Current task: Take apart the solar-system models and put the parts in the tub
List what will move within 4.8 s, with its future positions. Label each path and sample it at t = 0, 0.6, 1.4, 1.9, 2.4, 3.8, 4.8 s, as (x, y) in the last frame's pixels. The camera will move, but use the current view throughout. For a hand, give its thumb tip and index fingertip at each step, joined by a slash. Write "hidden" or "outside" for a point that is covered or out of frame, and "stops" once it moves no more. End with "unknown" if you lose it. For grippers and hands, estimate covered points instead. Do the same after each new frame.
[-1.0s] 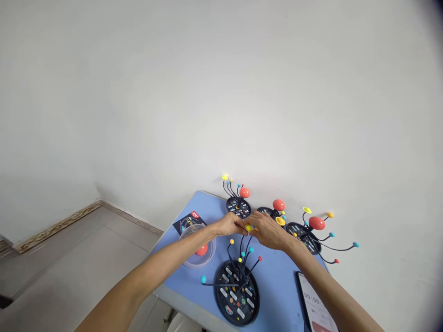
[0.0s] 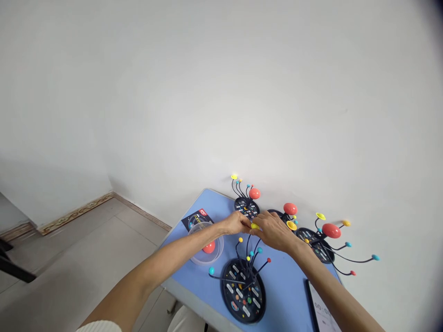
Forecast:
yellow planet ball: (255, 226) (250, 219) (205, 231) stops
orange planet ball: hidden hidden (265, 234) (265, 234) (265, 232) (259, 229) (257, 228)
left hand: (258, 237)/(253, 234) (249, 230)/(249, 225) (188, 217)/(190, 220) (219, 216)/(221, 214) (255, 240)/(261, 233) (257, 236)/(256, 237) unknown
right hand: (253, 229)/(255, 230) (248, 221)/(245, 222) (202, 236)/(205, 233) (258, 214)/(256, 221) (267, 235)/(261, 234) (263, 229)/(258, 232) (262, 229)/(255, 228)

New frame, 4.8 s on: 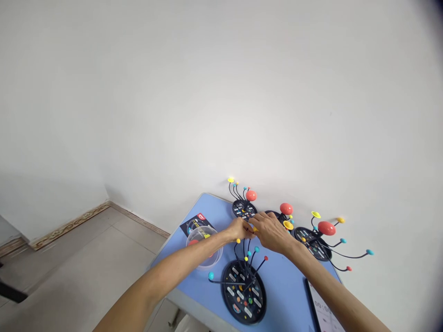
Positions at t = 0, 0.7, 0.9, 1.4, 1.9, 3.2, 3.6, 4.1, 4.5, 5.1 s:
orange planet ball: (255, 230) (254, 221) (243, 218) (205, 234) (201, 235) stops
right hand: (260, 230)/(253, 230) (257, 221)/(253, 224) (245, 219)/(242, 224) (208, 234)/(205, 234) (221, 221)/(221, 227) (242, 239)/(243, 246) (241, 238)/(239, 240) (239, 236)/(243, 244) stops

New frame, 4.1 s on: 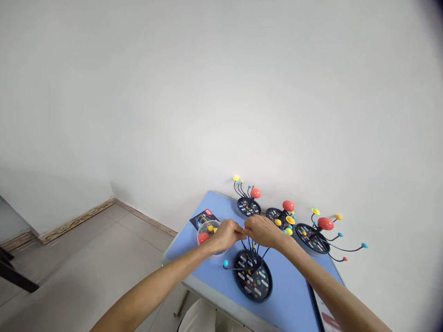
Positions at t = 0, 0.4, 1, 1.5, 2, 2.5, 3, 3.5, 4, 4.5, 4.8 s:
left hand: (250, 235)/(247, 238) (251, 237)/(247, 241) (247, 237)/(248, 238) (248, 236)/(245, 240) (249, 236)/(246, 239) (246, 235)/(245, 240) (225, 224)/(227, 228) (189, 229)/(190, 230) (190, 241)/(191, 241) (210, 266)/(213, 262) (228, 271)/(228, 265)
right hand: (246, 228)/(250, 236) (250, 231)/(249, 236) (248, 229)/(249, 235) (248, 230)/(247, 232) (252, 233)/(245, 231) (248, 228)/(245, 228) (225, 237)/(221, 234) (214, 232)/(210, 235) (211, 229)/(209, 230) (233, 236)/(231, 246) (226, 255)/(228, 258)

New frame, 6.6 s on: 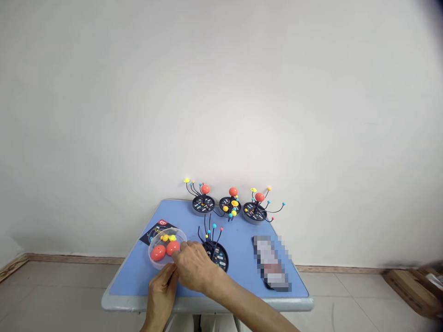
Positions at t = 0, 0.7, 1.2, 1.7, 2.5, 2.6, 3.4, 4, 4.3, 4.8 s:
teal planet ball: hidden hidden hidden (179, 264) (168, 244) (167, 244) (160, 243) stops
left hand: (179, 268)/(184, 267) (179, 265)/(184, 273) (179, 266)/(184, 277) (179, 266)/(185, 275) (181, 265)/(187, 267) (181, 265)/(186, 266) (180, 266)/(185, 264) (178, 270)/(180, 257) (197, 250)/(203, 241) (211, 247)/(218, 240)
right hand: (180, 266)/(177, 261) (186, 261)/(178, 264) (183, 262)/(180, 267) (186, 262)/(174, 267) (171, 243)/(169, 248) (167, 241)/(162, 243) (179, 223)/(179, 224) (222, 222)/(219, 226) (220, 217)/(218, 225) (224, 228)/(221, 232)

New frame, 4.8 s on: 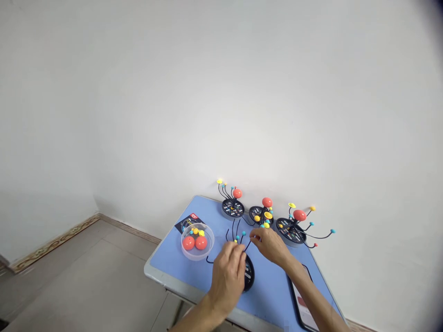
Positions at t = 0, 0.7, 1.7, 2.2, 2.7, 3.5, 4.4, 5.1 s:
black solar-system model base with arms: (242, 272) (242, 272) (242, 272) (242, 272) (242, 272) (242, 272) (234, 272) (233, 271)
left hand: (241, 253)/(249, 248) (256, 262)/(255, 248) (254, 254)/(259, 255) (247, 294)/(254, 277) (233, 296)/(241, 284) (239, 242)/(242, 231) (238, 237)/(243, 240) (238, 237)/(244, 237)
right hand: (254, 236)/(250, 240) (257, 240)/(260, 252) (259, 235)/(253, 242) (217, 237)/(210, 241) (216, 228)/(212, 234) (245, 231)/(244, 238) (249, 234)/(238, 231) (243, 228)/(245, 235)

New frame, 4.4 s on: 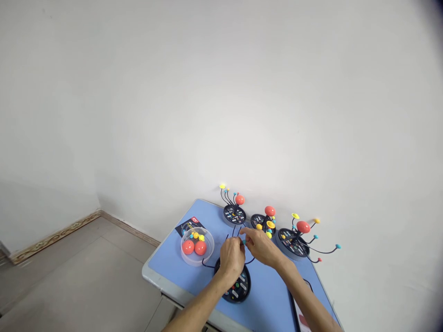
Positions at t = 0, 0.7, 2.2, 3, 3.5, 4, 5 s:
right hand: (250, 242)/(239, 238) (245, 236)/(246, 243) (248, 241)/(247, 249) (252, 246)/(243, 247) stops

